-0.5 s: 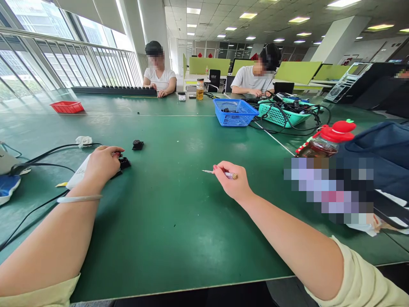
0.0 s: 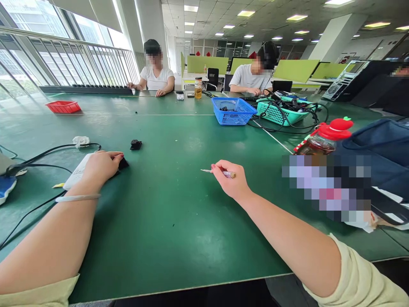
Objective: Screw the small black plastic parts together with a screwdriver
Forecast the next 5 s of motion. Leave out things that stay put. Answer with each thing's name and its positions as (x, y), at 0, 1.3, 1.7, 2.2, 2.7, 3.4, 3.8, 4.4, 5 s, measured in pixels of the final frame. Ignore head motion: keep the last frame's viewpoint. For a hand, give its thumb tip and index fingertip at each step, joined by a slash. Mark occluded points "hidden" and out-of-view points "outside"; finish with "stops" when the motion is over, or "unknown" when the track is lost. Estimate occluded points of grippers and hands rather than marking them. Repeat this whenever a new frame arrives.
small screwdriver with lilac handle: (220, 172) (220, 173) (220, 173) (220, 173) (219, 174) (218, 174) (219, 174) (213, 168) (218, 191)
black plastic housing: (123, 164) (123, 163) (122, 163) (121, 163) (121, 164) (122, 163) (123, 159) (133, 161) (193, 177)
thin black plastic frame clip: (115, 174) (115, 174) (115, 174) (115, 174) (115, 174) (116, 154) hidden hidden hidden
left hand: (122, 156)/(121, 155) (115, 158)/(128, 152) (115, 159)/(127, 154) (116, 162)/(127, 156) (115, 159)/(112, 151) (116, 158)/(114, 158) (121, 161)/(124, 153) (131, 161)/(127, 150) (193, 181)/(196, 170)
right hand: (213, 166)/(215, 178) (212, 167)/(215, 178) (212, 167)/(216, 179) (212, 166)/(216, 179) (212, 167)/(217, 179) (210, 168)/(215, 180) (211, 167)/(215, 179) (206, 172)/(205, 169) (210, 189)/(209, 196)

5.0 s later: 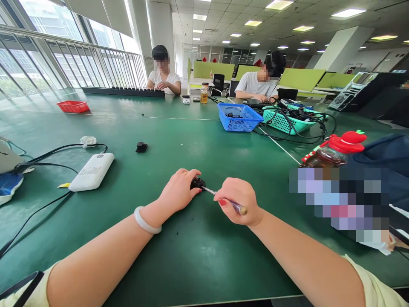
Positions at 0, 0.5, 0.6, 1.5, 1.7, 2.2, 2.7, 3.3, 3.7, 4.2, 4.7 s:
small screwdriver with lilac handle: (227, 201) (217, 209) (216, 208) (208, 212) (213, 209) (218, 203) (215, 207) (219, 198) (210, 206) (225, 187) (227, 180)
right hand: (219, 199)/(217, 206) (203, 212)/(209, 209) (203, 211)/(209, 208) (197, 211)/(207, 212) (202, 206)/(210, 210) (208, 201)/(212, 207) (203, 206)/(211, 209) (214, 197)/(211, 201) (208, 204)/(208, 209) (217, 180)/(213, 191) (221, 171)/(218, 185)

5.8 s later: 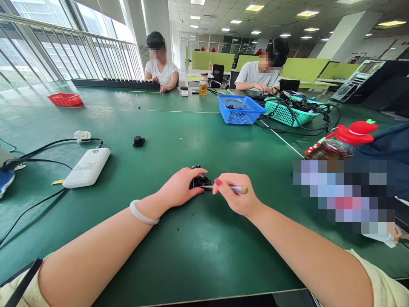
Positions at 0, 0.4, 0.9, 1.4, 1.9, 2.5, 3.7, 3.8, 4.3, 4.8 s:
small screwdriver with lilac handle: (226, 188) (227, 184) (233, 181) (229, 178) (227, 181) stops
black plastic housing: (201, 182) (203, 182) (201, 181) (166, 166) (143, 156) (127, 157) stops
small black plastic insert: (196, 167) (196, 167) (196, 167) hidden hidden (122, 145) hidden hidden hidden hidden
thin black plastic frame clip: hidden hidden (183, 163) (174, 171) hidden hidden hidden hidden hidden hidden
left hand: (202, 189)/(207, 173) (203, 188)/(208, 171) (179, 166)/(184, 158) (204, 180)/(206, 171) (146, 158)/(148, 154) (119, 140)/(123, 140) (119, 154)/(126, 148) (120, 154)/(126, 147) (120, 152)/(122, 145) (123, 163)/(114, 159)
right hand: (215, 180)/(217, 198) (215, 176)/(218, 193) (222, 169)/(226, 190) (220, 169)/(217, 184) (217, 174)/(217, 189) stops

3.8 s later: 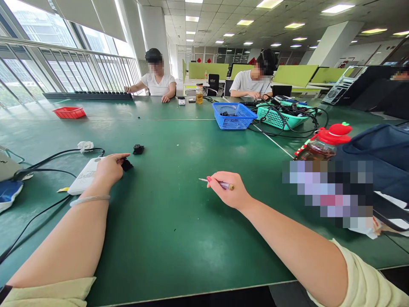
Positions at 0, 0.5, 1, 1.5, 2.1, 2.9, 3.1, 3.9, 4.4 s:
small screwdriver with lilac handle: (218, 183) (218, 183) (218, 183) (217, 183) (214, 184) (208, 206) (204, 209) (216, 192) (221, 187)
black plastic housing: (127, 165) (127, 165) (127, 165) (128, 163) (161, 163) (195, 184) stops
left hand: (121, 161)/(127, 155) (121, 160)/(123, 153) (124, 170)/(116, 166) (125, 160)/(123, 154) (161, 167)/(159, 155) (195, 189)/(197, 177) stops
right hand: (208, 178)/(211, 192) (208, 178)/(211, 193) (208, 178)/(212, 193) (208, 179)/(211, 192) (206, 187)/(205, 191) (193, 207)/(207, 209) (191, 208)/(204, 209) (205, 190)/(212, 200) (211, 183)/(212, 193)

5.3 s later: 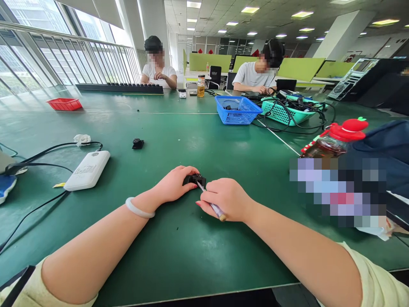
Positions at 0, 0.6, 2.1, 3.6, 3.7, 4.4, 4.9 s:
small screwdriver with lilac handle: (212, 203) (223, 179) (226, 185) (234, 173) (232, 174) (230, 174) (229, 175)
black plastic housing: (196, 181) (196, 182) (198, 181) (124, 156) (122, 155) (117, 164) (119, 162)
small black plastic insert: hidden (203, 169) (203, 168) hidden hidden (108, 155) hidden
thin black plastic frame clip: hidden hidden (190, 174) hidden hidden (115, 176) (115, 176)
left hand: (196, 184)/(199, 176) (197, 188)/(200, 167) (194, 178)/(199, 168) (129, 158)/(127, 152) (127, 156)/(123, 149) (109, 156)/(109, 153) (115, 150)/(112, 153)
right hand: (200, 201)/(209, 205) (213, 176)/(216, 186) (216, 180)/(215, 192) (227, 162)/(221, 178) (224, 164)/(219, 179) (222, 165)/(218, 180) (221, 167)/(217, 181)

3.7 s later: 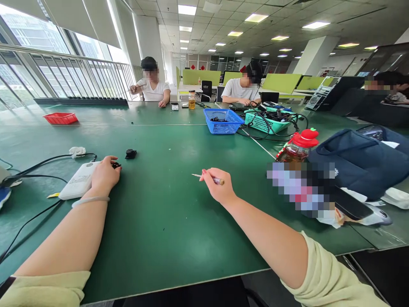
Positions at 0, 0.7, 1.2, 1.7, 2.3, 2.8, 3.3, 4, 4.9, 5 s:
small screwdriver with lilac handle: (210, 178) (209, 178) (208, 180) (207, 180) (207, 180) (207, 182) (207, 182) (206, 181) (200, 196) (199, 201)
black plastic housing: (116, 165) (111, 173) (113, 172) (113, 173) (116, 174) (114, 174) (114, 173) (114, 170) (185, 188) (185, 189)
thin black plastic frame clip: hidden (109, 184) (109, 184) (109, 184) (109, 184) (111, 180) (114, 175) hidden hidden hidden
left hand: (121, 166)/(117, 159) (104, 166)/(104, 163) (109, 161)/(107, 164) (110, 161)/(108, 164) (117, 165)/(114, 167) (121, 179)/(105, 179) (117, 178)/(111, 183) (114, 170)/(112, 161) (183, 192)/(189, 177) (183, 192)/(187, 177)
right hand: (203, 170)/(200, 183) (202, 171)/(200, 184) (200, 172)/(199, 185) (199, 173)/(198, 186) (199, 174)/(198, 186) (199, 175)/(199, 188) (199, 175)/(199, 188) (198, 175)/(199, 189) (190, 193)/(194, 203) (188, 200)/(193, 207)

